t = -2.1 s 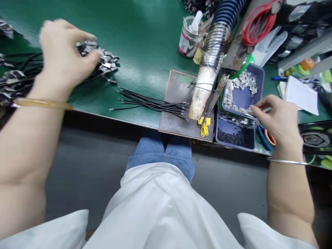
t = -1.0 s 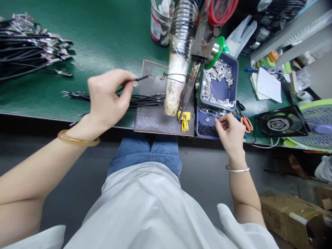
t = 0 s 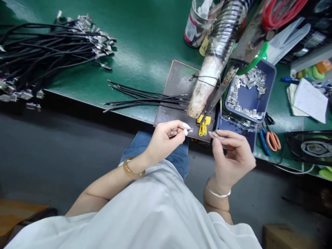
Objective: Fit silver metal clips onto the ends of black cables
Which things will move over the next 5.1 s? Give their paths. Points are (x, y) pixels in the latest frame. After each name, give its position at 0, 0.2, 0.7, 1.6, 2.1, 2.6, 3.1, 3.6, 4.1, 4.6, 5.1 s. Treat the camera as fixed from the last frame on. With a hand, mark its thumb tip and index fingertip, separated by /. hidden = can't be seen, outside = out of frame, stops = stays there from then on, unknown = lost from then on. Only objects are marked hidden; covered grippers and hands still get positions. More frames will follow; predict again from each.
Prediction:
short black cable: (174, 134) (182, 138) (183, 137) (179, 136) (180, 136) (180, 132) (182, 129) stops
silver metal clip: (214, 134) (207, 133) (204, 129) (207, 131) (203, 133) (199, 128) stops
left hand: (187, 133)/(192, 134) (200, 137)/(199, 138) (201, 138)/(198, 139) (198, 134)/(195, 136) (194, 137)/(193, 140) (197, 130)/(195, 136) (197, 127)/(197, 131) (196, 129)/(195, 135) (194, 128)/(193, 136) (196, 126)/(197, 132) (196, 129)/(198, 134)
right hand: (215, 139)/(217, 142) (208, 137)/(208, 137) (204, 135)/(204, 134) (208, 137)/(209, 136) (207, 137)/(210, 137) (201, 135)/(205, 135) (199, 133)/(201, 134) (198, 136)/(200, 137) (200, 133)/(200, 134) stops

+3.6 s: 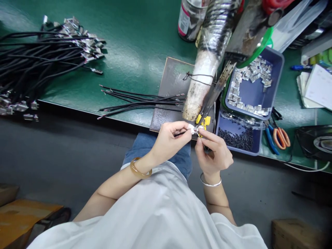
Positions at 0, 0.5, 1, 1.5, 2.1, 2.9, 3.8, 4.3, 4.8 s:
short black cable: (178, 134) (177, 133) (179, 130) (179, 132) (179, 130) (177, 137) (178, 134) (178, 135) (180, 149)
silver metal clip: (198, 129) (196, 130) (198, 128) (199, 130) (198, 128) (196, 133) (196, 132) (196, 132) (201, 153)
left hand: (194, 132)/(193, 138) (192, 131)/(191, 139) (194, 129)/(195, 135) (194, 132)/(197, 137) (192, 128)/(194, 134) (192, 134)/(192, 135) (193, 132)/(194, 132) (192, 132)/(194, 133) (199, 152)/(195, 152)
right hand: (196, 139)/(198, 141) (198, 136)/(198, 137) (199, 135)/(200, 137) (200, 136)/(201, 137) (199, 135)/(200, 137) (198, 137)/(199, 139) (196, 136)/(196, 139) (197, 138)/(197, 141) (287, 169)/(267, 152)

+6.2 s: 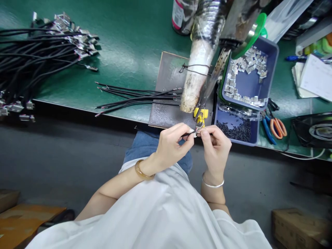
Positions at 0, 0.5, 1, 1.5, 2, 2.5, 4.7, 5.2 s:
short black cable: (184, 136) (183, 144) (177, 129) (180, 128) (180, 131) (178, 150) (175, 140) (176, 132)
silver metal clip: (199, 131) (203, 132) (197, 127) (198, 122) (196, 125) hidden hidden hidden
left hand: (192, 134)/(191, 140) (194, 139)/(197, 141) (189, 127)/(193, 129) (191, 122)/(196, 124) (191, 125)/(196, 128) (181, 184)/(177, 186) (192, 143)/(187, 145) (195, 132)/(190, 135)
right hand: (202, 130)/(198, 135) (204, 130)/(200, 128) (213, 131)/(214, 128) (199, 127)/(199, 128) (198, 129)/(199, 131) (177, 166)/(180, 168) unknown

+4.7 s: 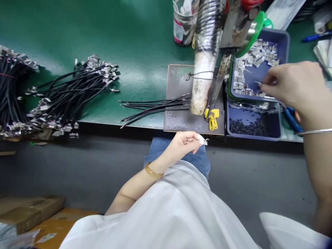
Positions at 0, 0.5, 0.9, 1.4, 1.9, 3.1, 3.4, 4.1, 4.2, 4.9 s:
short black cable: (190, 141) (190, 134) (189, 134) (191, 131) (191, 126) (190, 125) (192, 128) stops
silver metal clip: hidden (253, 125) (212, 128) (210, 129) (207, 123) (209, 121) stops
left hand: (207, 142)/(203, 145) (208, 132)/(204, 135) (208, 131)/(206, 134) (207, 132)/(206, 133) (206, 125)/(202, 132) (202, 124)/(203, 130) (203, 125)/(206, 128) (203, 124)/(205, 129) (203, 124)/(205, 129) (204, 123)/(208, 126)

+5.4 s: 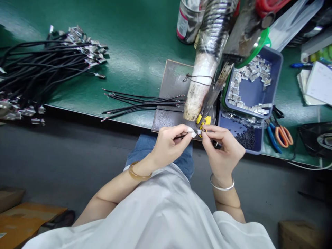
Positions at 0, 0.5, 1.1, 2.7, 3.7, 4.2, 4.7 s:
short black cable: (179, 137) (178, 135) (180, 133) (179, 136) (181, 133) (121, 126) hidden
silver metal clip: (200, 132) (197, 131) (199, 131) (199, 135) (201, 130) (146, 123) hidden
thin silver solder wire: hidden hidden hidden (217, 120) (243, 117) (256, 116) (240, 98)
left hand: (193, 134)/(192, 137) (191, 133)/(196, 133) (193, 131)/(196, 135) (192, 136)/(192, 142) (195, 132)/(194, 137) (150, 131)/(152, 132) unknown
right hand: (203, 134)/(203, 136) (199, 135)/(199, 136) (200, 137)/(202, 140) (211, 142)/(212, 137) (200, 138)/(202, 141) (262, 144)/(269, 136) (230, 124)/(230, 124)

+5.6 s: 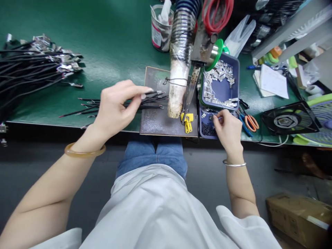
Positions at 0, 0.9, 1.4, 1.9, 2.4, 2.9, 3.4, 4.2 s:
short black cable: (126, 104) (165, 137) (171, 141) (170, 139) (168, 142) (164, 138) (164, 138) (165, 131)
silver metal clip: hidden (207, 128) (185, 129) (183, 130) (183, 131) (192, 129) (189, 127) (183, 123)
thin silver solder wire: hidden (212, 109) hidden hidden hidden (198, 104) (197, 108) hidden
left hand: (146, 96)/(149, 93) (182, 134)/(179, 135) (187, 138)/(185, 139) (187, 137)/(183, 138) (190, 142)/(183, 145) (185, 133)/(184, 134) (183, 133)/(180, 135) (180, 125)/(181, 129)
right hand: (214, 117)/(216, 120) (207, 128)/(211, 131) (193, 133)/(192, 133) (186, 135)/(184, 134) (186, 137)/(184, 137) (194, 136)/(195, 134) (192, 135)/(193, 134) (184, 131)/(185, 133)

